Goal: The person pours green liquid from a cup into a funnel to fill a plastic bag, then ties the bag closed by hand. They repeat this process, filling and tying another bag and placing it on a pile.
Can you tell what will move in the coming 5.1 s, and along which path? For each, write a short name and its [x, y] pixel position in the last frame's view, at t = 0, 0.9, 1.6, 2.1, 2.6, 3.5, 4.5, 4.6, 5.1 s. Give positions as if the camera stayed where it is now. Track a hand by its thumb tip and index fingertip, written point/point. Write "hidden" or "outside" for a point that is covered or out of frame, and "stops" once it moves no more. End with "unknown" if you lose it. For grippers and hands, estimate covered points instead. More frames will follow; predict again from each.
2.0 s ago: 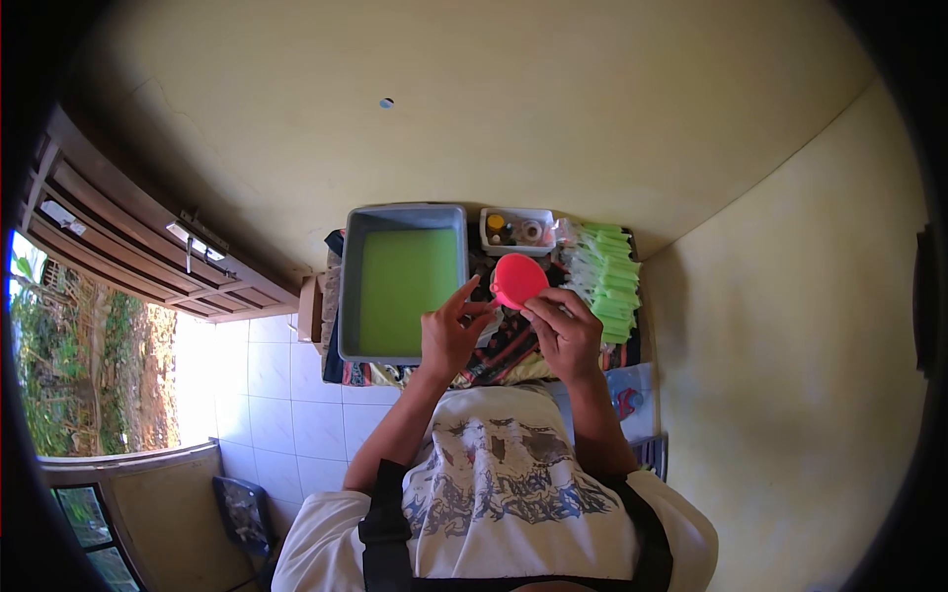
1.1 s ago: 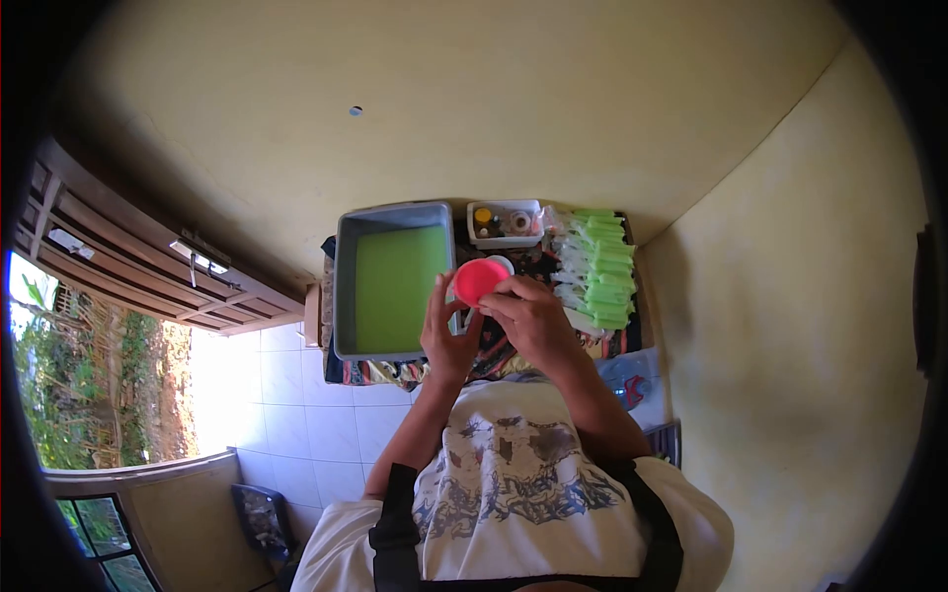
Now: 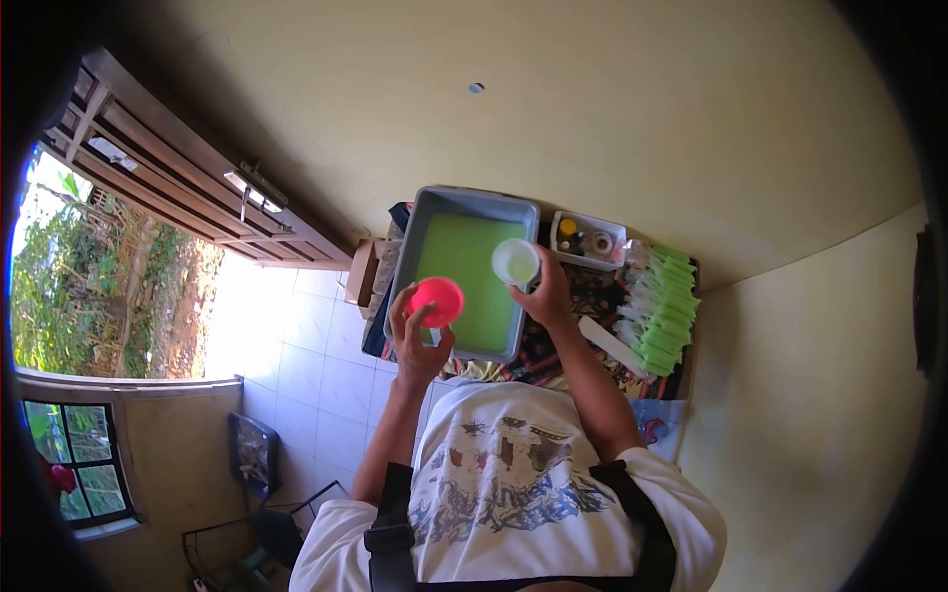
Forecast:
red plastic funnel: [436, 302] [423, 297] [583, 281] [606, 277] [603, 269] [577, 258] [612, 271] [590, 288] [584, 299]
clear plastic cup: [515, 262] [470, 274] [647, 277] [663, 274] [663, 265] [602, 280] [584, 303] stops
narrow plastic bag: hidden hidden [567, 315] [597, 314] [597, 310] [577, 303] [579, 313] stops
left hand: [441, 324]/[433, 301] [425, 321]/[414, 295] [578, 308]/[592, 279] [605, 304]/[620, 270] [604, 297]/[619, 263] [583, 285]/[587, 246] [574, 303]/[558, 261] [577, 307]/[570, 272] [592, 302]/[592, 285]
right hand: [513, 282]/[533, 245] [466, 298]/[485, 257] [642, 310]/[665, 250] [666, 303]/[679, 248] [664, 294]/[675, 239] [586, 298]/[621, 265] [604, 289]/[635, 251] [586, 304]/[611, 268] [569, 332]/[572, 310]

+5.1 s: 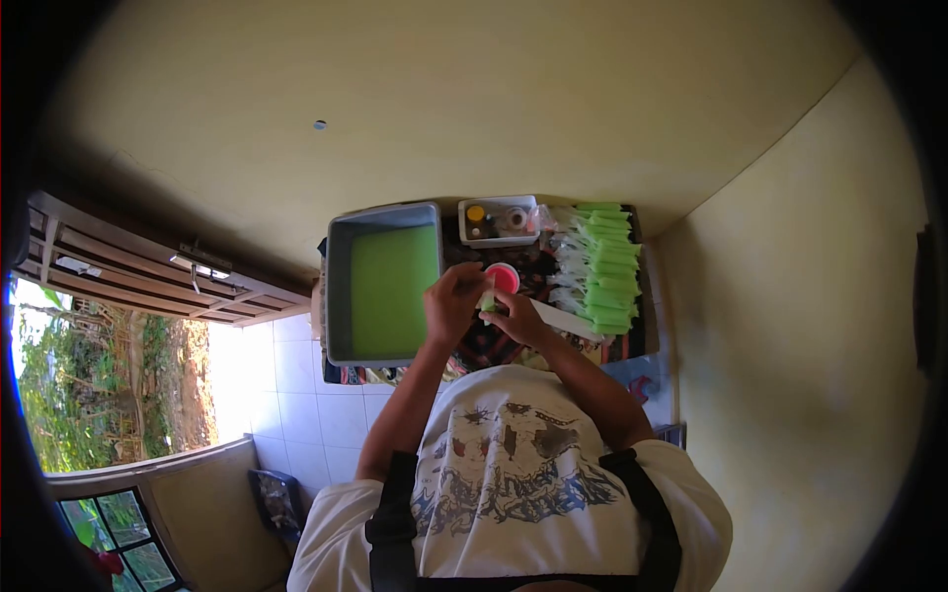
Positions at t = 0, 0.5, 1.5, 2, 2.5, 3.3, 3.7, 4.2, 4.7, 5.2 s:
narrow plastic bag: [487, 300] [501, 309] [502, 315] [499, 307] [491, 298] [491, 295] [545, 299] [563, 311] [546, 331] [524, 328]
left hand: [483, 284]/[477, 267] [491, 279]/[489, 263] [483, 300]/[483, 295] [492, 306]/[490, 299] [503, 304]/[516, 303] [486, 290]/[497, 292] [535, 305]/[527, 314] [553, 305]/[546, 312] [535, 314]/[529, 312] [523, 314]/[523, 315]
right hand: [480, 318]/[481, 295] [497, 316]/[501, 312] [497, 307]/[501, 302] [502, 298]/[502, 292] [496, 302]/[498, 291] [538, 318]/[535, 311] [558, 279]/[560, 269] [567, 303]/[561, 301] [545, 300]/[542, 294] [521, 310]/[520, 301]

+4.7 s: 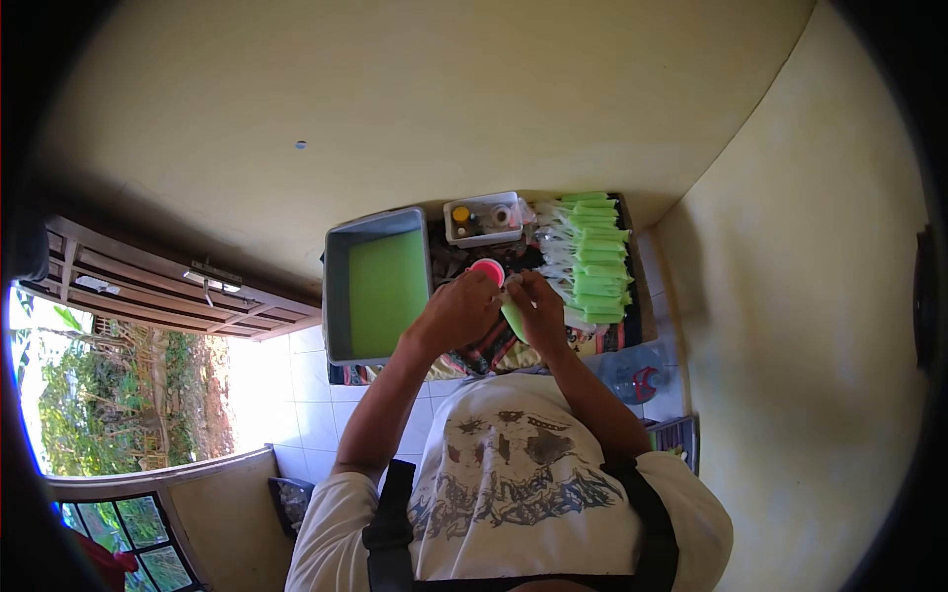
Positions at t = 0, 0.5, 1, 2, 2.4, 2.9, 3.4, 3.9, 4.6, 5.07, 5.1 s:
narrow plastic bag: [512, 315] [487, 313] [473, 296] [433, 299] [401, 289] [418, 287] [454, 288] [486, 281] [601, 255] hidden hidden
left hand: [496, 299]/[492, 298] [480, 298]/[481, 299] [457, 298]/[455, 292] [422, 283]/[420, 270] [401, 281]/[408, 286] [415, 285]/[414, 284] [450, 281]/[447, 271] [486, 284]/[486, 277] [551, 264]/[551, 259] [498, 290]/[501, 283] [492, 291]/[496, 284]
right hand: [510, 285]/[511, 281] [485, 296]/[487, 289] [469, 295]/[469, 286] [438, 282]/[452, 271] [409, 286]/[406, 282] [417, 278]/[419, 278] [448, 258]/[448, 258] [503, 224]/[500, 227] [597, 268]/[597, 249] [547, 296]/[546, 283] [536, 304]/[535, 292]

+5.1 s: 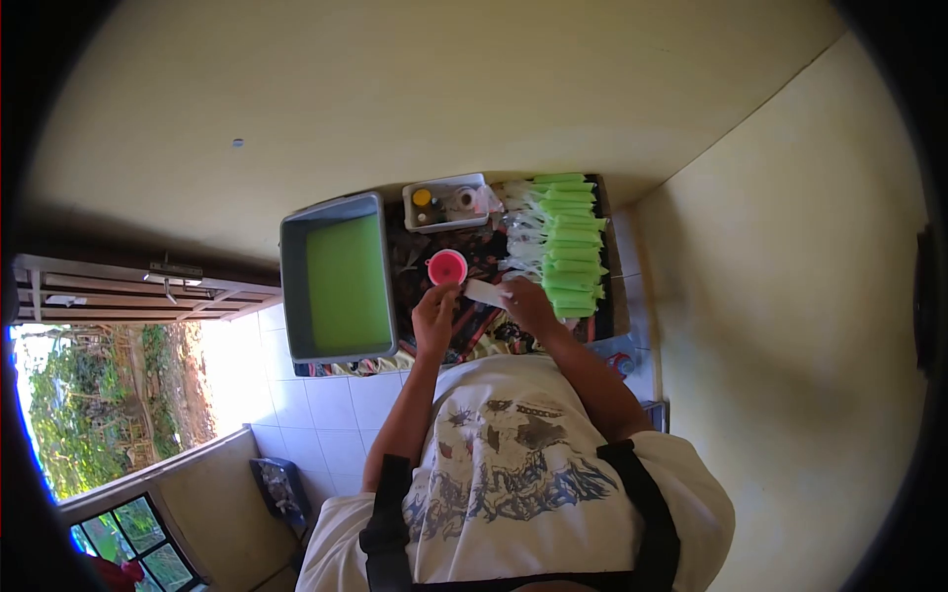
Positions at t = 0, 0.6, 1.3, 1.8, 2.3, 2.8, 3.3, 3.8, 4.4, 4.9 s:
red plastic funnel: [447, 268] [447, 268] [421, 275] [435, 270] [388, 256] [359, 274] [345, 284] [314, 310] [264, 312] [257, 320]
clear plastic cup: [447, 271] [447, 271] [447, 271] [447, 271] [447, 271] [447, 271] [447, 271] [444, 274] [340, 267] [335, 304]
narrow plastic bag: [487, 293] [475, 294] [379, 322] [377, 303] [380, 304] [369, 316] [340, 324] [310, 345] [257, 346] [277, 336]
left hand: [452, 293]/[456, 284] [400, 306]/[407, 298] [380, 295]/[377, 291] [379, 298]/[375, 294] [384, 295]/[381, 289] [376, 299]/[362, 279] [359, 306]/[314, 285] [327, 329]/[297, 315] [275, 330]/[243, 318] [267, 336]/[237, 324]
right hand: [501, 301]/[500, 287] [477, 297]/[479, 293] [419, 286]/[420, 269] [439, 285]/[441, 276] [402, 284]/[399, 269] [371, 301]/[361, 286] [341, 312]/[342, 307] [439, 300]/[449, 249] [344, 277]/[328, 250] [338, 317]/[323, 287]

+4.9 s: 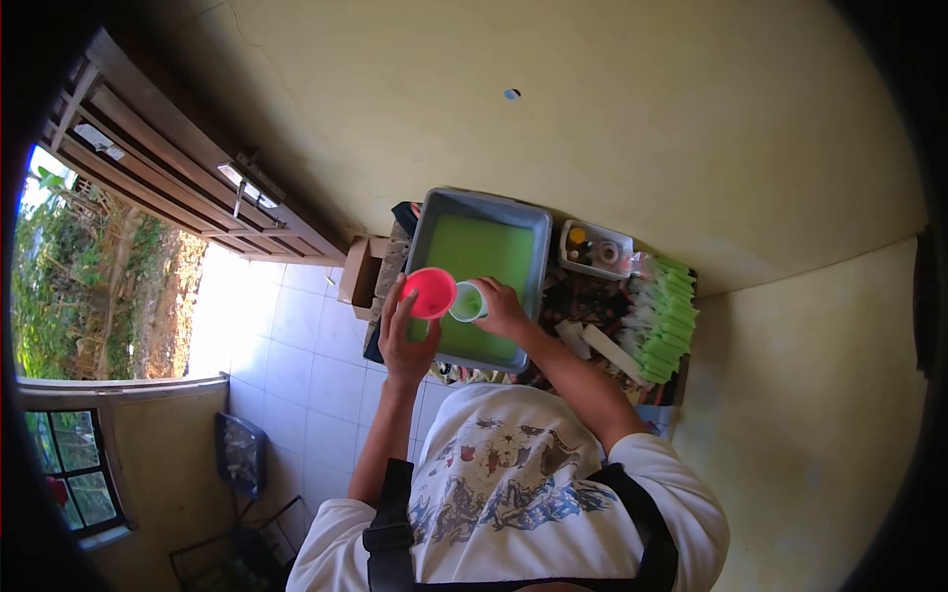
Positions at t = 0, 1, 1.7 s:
red plastic funnel: [430, 293] [627, 297] [631, 286]
clear plastic cup: [468, 302] [672, 288] [687, 276]
narrow plastic bag: [491, 325] [602, 323] [608, 317]
left hand: [432, 315]/[415, 288] [612, 317]/[628, 289] [618, 304]/[630, 272]
right hand: [472, 317]/[470, 281] [670, 304]/[687, 263] [683, 296]/[692, 258]

